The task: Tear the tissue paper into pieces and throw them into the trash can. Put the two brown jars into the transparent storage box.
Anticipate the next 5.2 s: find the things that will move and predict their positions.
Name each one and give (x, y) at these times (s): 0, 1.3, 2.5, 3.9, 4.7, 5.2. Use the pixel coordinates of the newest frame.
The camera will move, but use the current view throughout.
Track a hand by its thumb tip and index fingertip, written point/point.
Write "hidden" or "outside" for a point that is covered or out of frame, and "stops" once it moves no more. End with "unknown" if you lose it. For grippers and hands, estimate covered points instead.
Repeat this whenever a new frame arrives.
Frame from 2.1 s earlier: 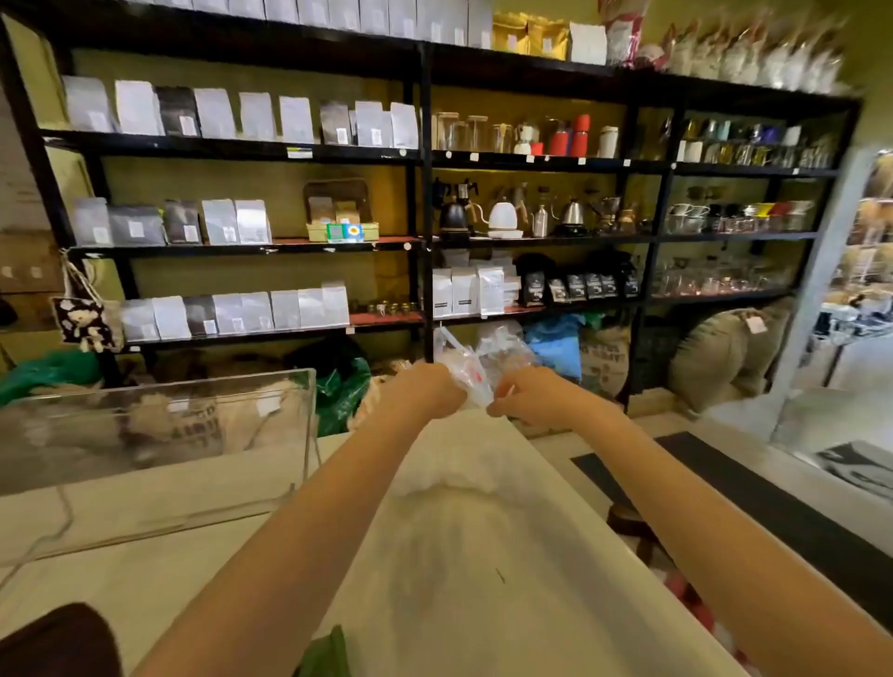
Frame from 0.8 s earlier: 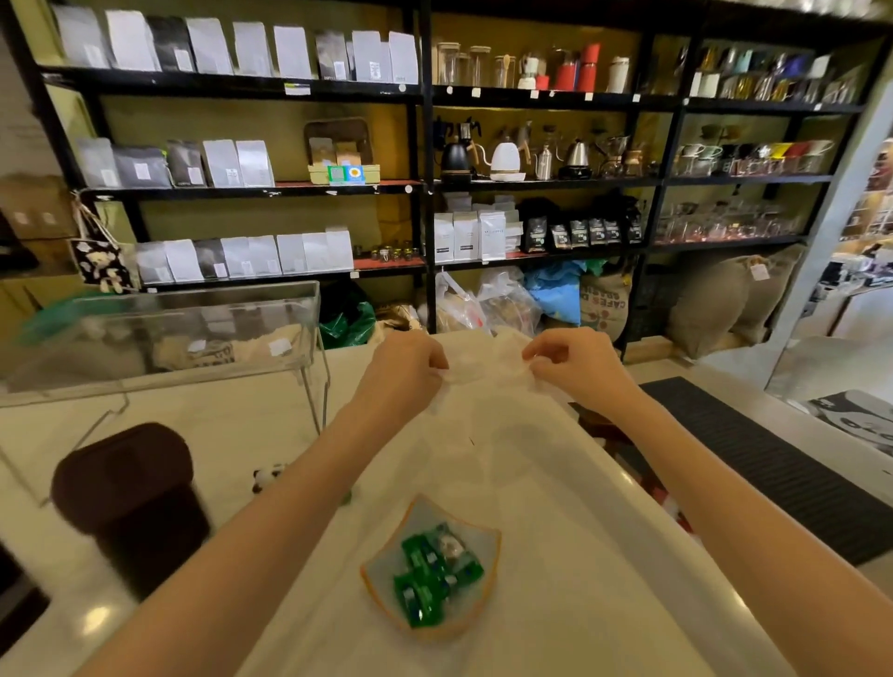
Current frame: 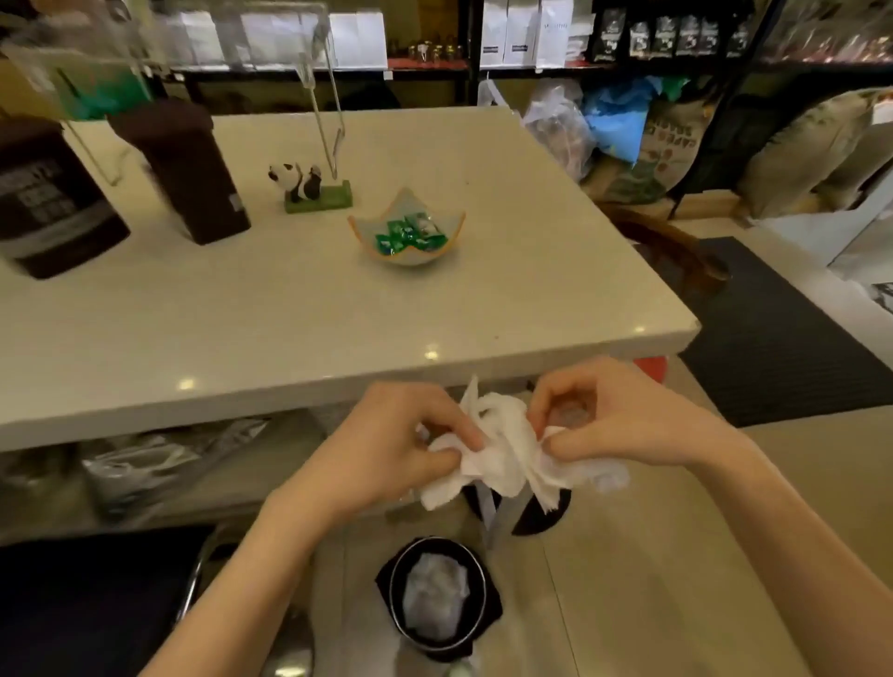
white tissue paper: (502, 449) (437, 603) hidden hidden hidden hidden
brown cocoa jar: (188, 170) (188, 170) (188, 170) (208, 183) (153, 72) outside
left hand: (458, 453)/(489, 447) (430, 626)/(428, 623) (321, 378)/(316, 304) (187, 198)/(149, 131) (142, 75)/(119, 23) outside
right hand: (537, 452)/(524, 444) (450, 617)/(449, 592) (313, 379)/(317, 328) (205, 206)/(217, 148) (133, 96)/(118, 33) outside

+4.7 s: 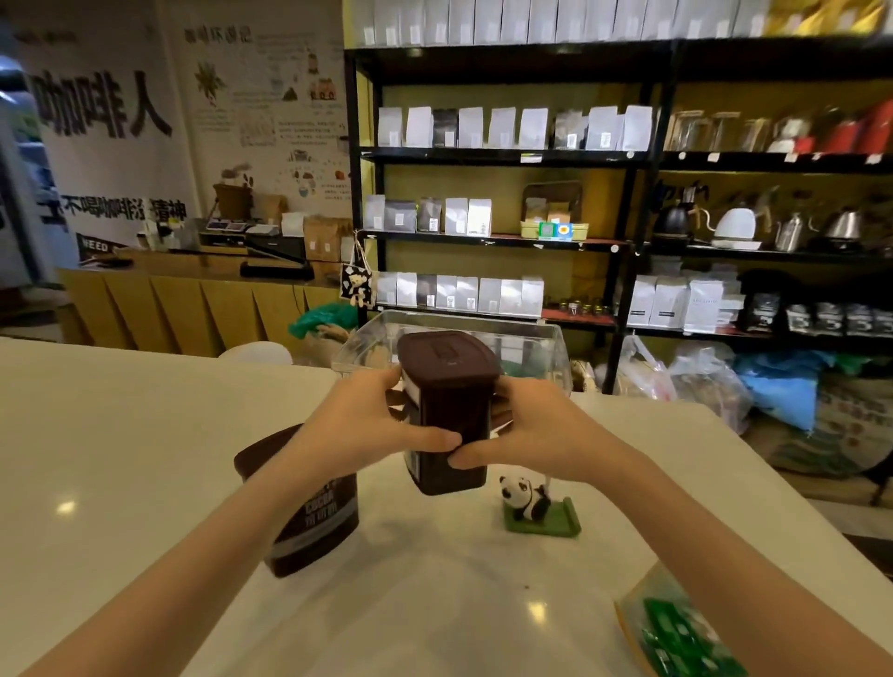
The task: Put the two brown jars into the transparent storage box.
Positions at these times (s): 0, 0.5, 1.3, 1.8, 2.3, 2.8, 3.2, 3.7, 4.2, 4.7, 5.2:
brown cocoa jar: (448, 412) (416, 265) (399, 302) (396, 301) stops
brown cocoa jar: (307, 510) (307, 510) (307, 510) (307, 510) (307, 510) (307, 510) (311, 493) (309, 430) (401, 295) (440, 318) (446, 317)
left hand: (458, 439)/(447, 388) (409, 288)/(415, 249) (388, 310)/(393, 288) (383, 310)/(389, 288) (339, 330)/(343, 299) (247, 536)/(244, 416) (295, 548)/(282, 463) (299, 473)/(276, 400) (407, 310)/(378, 269) (452, 328)/(422, 299) (446, 318)/(430, 306)
right hand: (447, 458)/(442, 394) (411, 293)/(418, 267) (394, 314)/(412, 302) (398, 319)/(417, 304) (373, 407)/(364, 348) (318, 556)/(341, 445) (314, 544)/(332, 457) (312, 459)/(330, 388) (429, 290)/(426, 274) (465, 269)/(444, 296) (461, 275)/(450, 289)

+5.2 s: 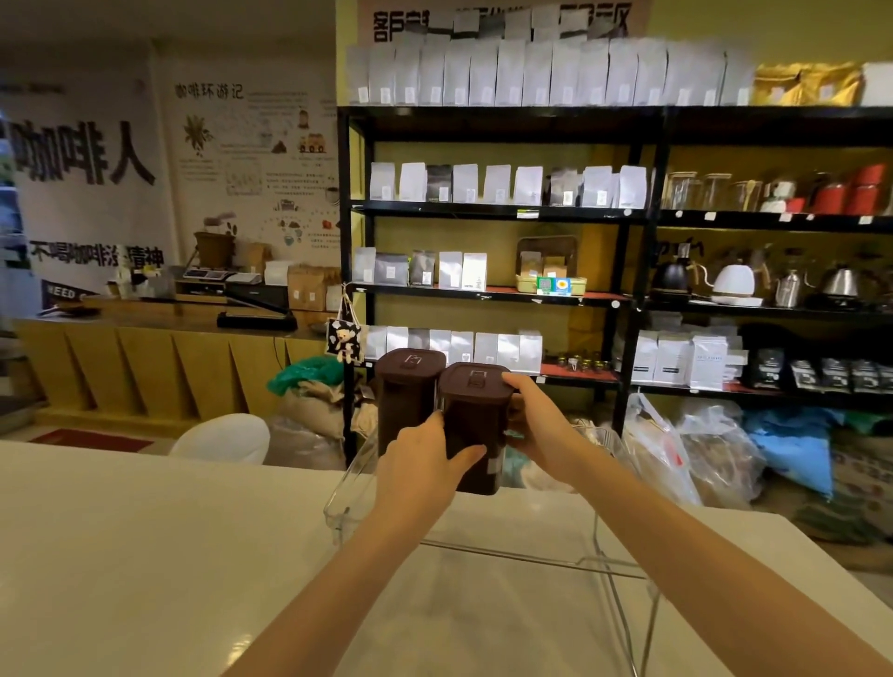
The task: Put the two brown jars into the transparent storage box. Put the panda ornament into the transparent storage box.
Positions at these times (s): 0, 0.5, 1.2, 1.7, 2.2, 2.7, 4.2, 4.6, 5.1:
brown cocoa jar: (474, 426) (476, 414) (476, 410) (469, 405) stops
panda ornament on green base: outside outside outside outside outside outside (572, 442) (572, 449) (570, 436)
left hand: (485, 441)/(459, 418) (474, 416)/(460, 413) (471, 411)/(452, 416) (503, 445)/(472, 418) outside outside (574, 448)/(572, 409) (562, 448)/(565, 418) (559, 436)/(563, 408)
right hand: (498, 377)/(480, 389) (504, 367)/(481, 380) (510, 368)/(497, 398) (636, 547)/(614, 497) outside outside (607, 465)/(601, 430) (596, 466)/(587, 440) (595, 447)/(599, 442)

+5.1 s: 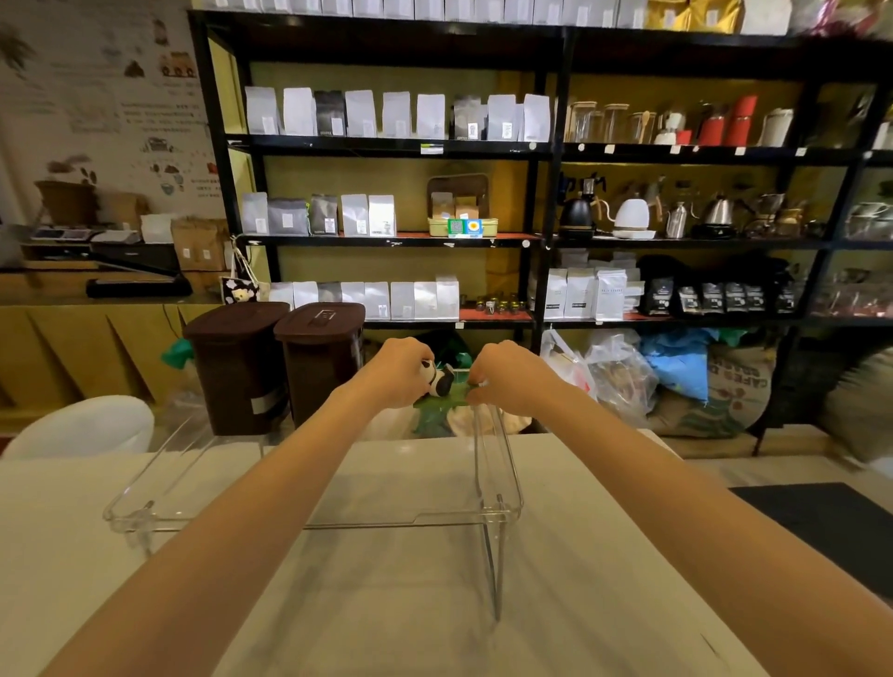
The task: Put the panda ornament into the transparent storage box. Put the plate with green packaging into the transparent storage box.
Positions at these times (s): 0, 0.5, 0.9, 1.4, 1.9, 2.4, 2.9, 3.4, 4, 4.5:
small plate with green packets: outside outside outside outside outside outside (520, 497) (450, 421) (445, 410) (449, 407)
left hand: (425, 383)/(433, 353) (423, 381)/(432, 354) (520, 427)/(502, 364) outside outside outside (528, 569)/(473, 435) (437, 454)/(433, 394) (430, 435)/(434, 393) (435, 431)/(438, 399)
right hand: (463, 390)/(470, 384) (499, 391)/(493, 383) (645, 575)/(622, 490) outside outside outside (612, 522)/(598, 512) (495, 445)/(491, 417) (476, 424)/(478, 402) (479, 420)/(482, 397)

